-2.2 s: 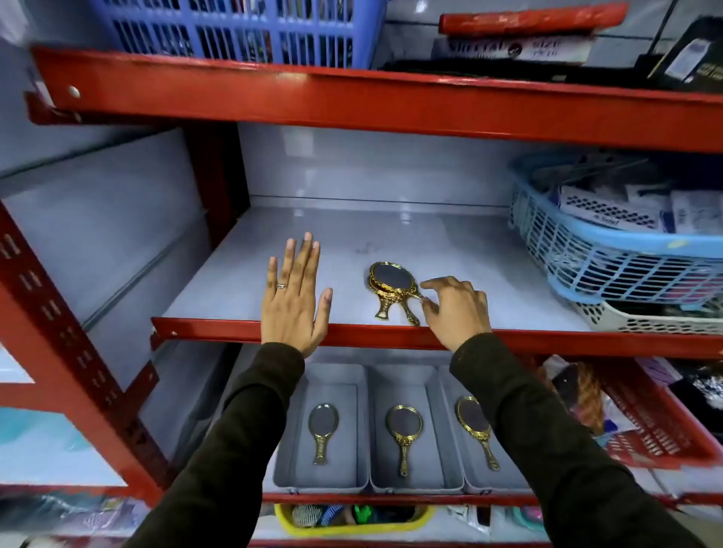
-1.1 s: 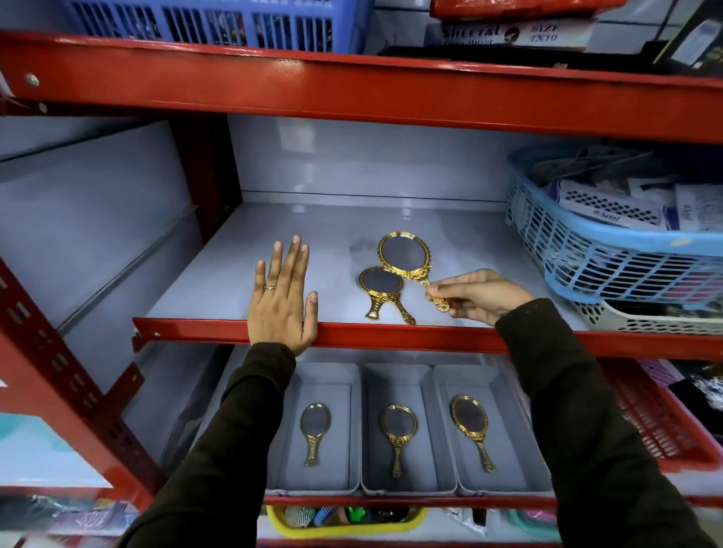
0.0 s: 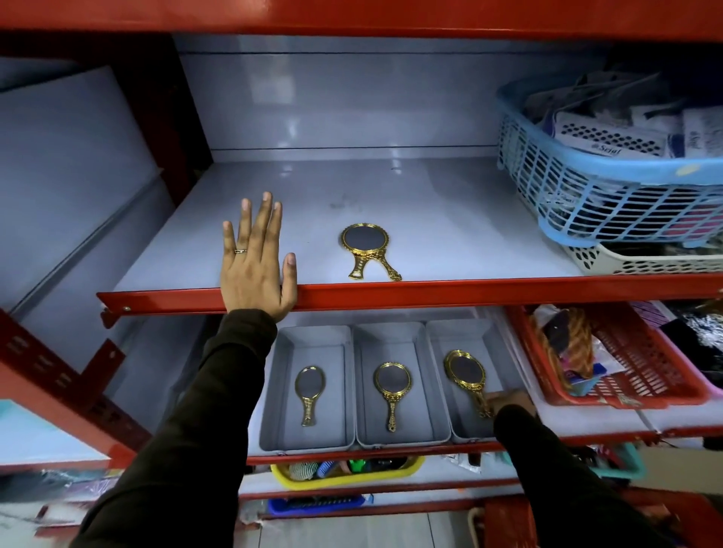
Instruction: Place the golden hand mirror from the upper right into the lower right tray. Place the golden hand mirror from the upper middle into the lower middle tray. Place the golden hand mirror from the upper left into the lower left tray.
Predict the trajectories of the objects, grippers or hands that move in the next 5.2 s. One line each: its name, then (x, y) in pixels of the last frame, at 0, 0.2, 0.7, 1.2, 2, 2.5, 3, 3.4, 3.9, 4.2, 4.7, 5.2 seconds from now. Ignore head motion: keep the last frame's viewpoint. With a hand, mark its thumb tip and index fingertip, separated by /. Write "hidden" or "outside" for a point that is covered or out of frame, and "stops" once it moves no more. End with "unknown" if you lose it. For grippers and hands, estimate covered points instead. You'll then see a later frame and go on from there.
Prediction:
round golden hand mirror: (367, 243) (367, 243) (367, 243) (368, 242) (402, 374) (396, 382) stops
small golden hand mirror: (359, 263) (359, 263) (359, 263) (359, 263) (359, 263) (359, 263) (359, 263) (358, 245) (354, 241) (347, 301) (314, 384) (313, 380)
right hand: (485, 406)/(487, 410) (492, 401)/(489, 408) (419, 277)/(422, 291) (385, 262)/(396, 252) (422, 402)/(430, 397) (414, 400)/(416, 402) (368, 341)/(373, 348) (347, 263)/(376, 250) (352, 260)/(366, 257) (372, 338)/(369, 337) (316, 405)/(324, 398) (325, 385)/(329, 389)

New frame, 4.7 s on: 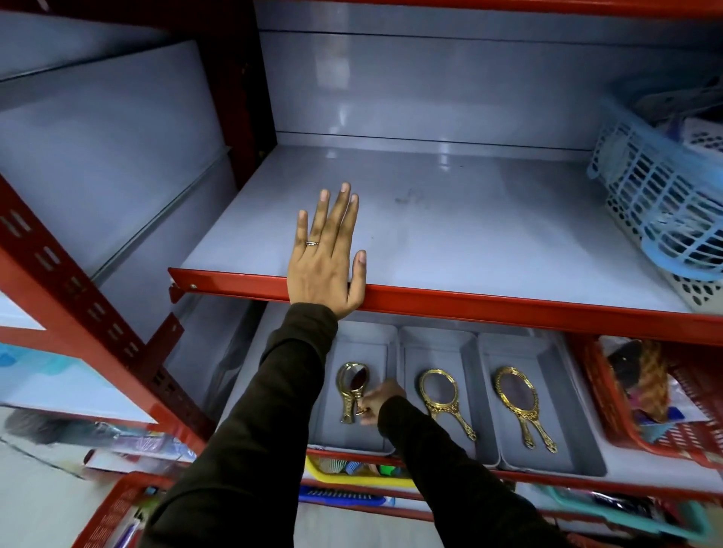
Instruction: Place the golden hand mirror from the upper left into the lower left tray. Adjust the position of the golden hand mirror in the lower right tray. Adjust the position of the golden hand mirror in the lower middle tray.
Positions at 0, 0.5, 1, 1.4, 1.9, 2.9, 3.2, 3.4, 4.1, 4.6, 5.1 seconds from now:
left hand: (359, 248)/(346, 195) (361, 249)/(350, 195) (433, 321)/(435, 262) (542, 404)/(529, 384) (514, 398)/(513, 412) (511, 384)/(511, 402) (511, 383)/(503, 401) (513, 382)/(506, 397) (414, 370)/(414, 392) (414, 384)/(429, 407) (418, 383)/(438, 406)
right hand: (359, 406)/(367, 399) (371, 386)/(373, 390) (469, 390)/(457, 392) (571, 396)/(556, 401) (557, 390)/(541, 407) (546, 392)/(527, 406) (548, 392)/(530, 406) (558, 387)/(539, 401) (472, 366)/(459, 384) (463, 382)/(453, 398) (463, 385)/(450, 404)

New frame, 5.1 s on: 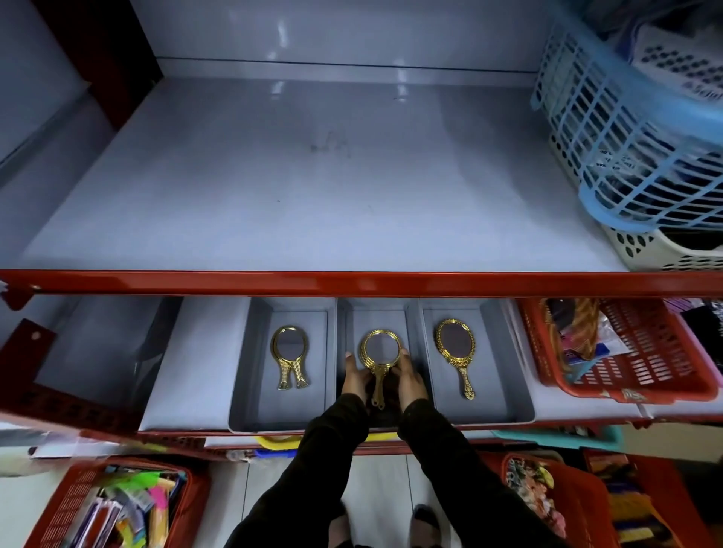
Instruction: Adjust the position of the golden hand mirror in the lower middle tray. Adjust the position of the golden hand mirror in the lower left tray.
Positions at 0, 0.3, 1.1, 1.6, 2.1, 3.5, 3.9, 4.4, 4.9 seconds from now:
left hand: (352, 353)/(378, 371) (352, 344)/(362, 361) (352, 343)/(363, 360) (370, 349)/(375, 366) (359, 352)/(374, 368) (320, 333)/(347, 347) (246, 327)/(269, 345) (251, 343)/(282, 359) (254, 327)/(276, 342)
right hand: (400, 349)/(391, 365) (407, 344)/(399, 360) (404, 346)/(397, 360) (389, 353)/(380, 365) (396, 363)/(384, 376) (386, 336)/(367, 353) (311, 321)/(308, 342) (298, 337)/(291, 359) (298, 324)/(297, 339)

